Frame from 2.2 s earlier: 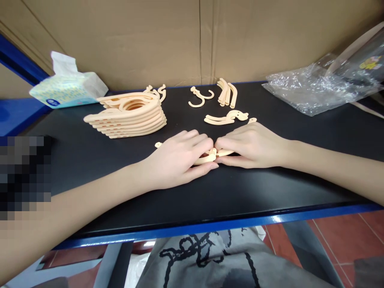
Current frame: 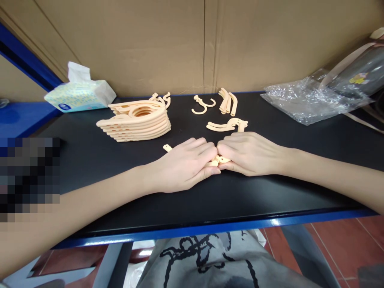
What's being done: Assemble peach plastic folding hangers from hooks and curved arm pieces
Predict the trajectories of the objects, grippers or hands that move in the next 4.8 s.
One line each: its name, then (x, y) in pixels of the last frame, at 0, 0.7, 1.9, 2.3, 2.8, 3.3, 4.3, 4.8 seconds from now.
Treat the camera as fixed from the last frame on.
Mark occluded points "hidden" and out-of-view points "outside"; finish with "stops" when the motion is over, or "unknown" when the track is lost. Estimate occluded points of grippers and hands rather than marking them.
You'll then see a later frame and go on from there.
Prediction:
peach curved hanger arm piece: (227, 160) (227, 153) (228, 155) (228, 155) (228, 152) (228, 157) stops

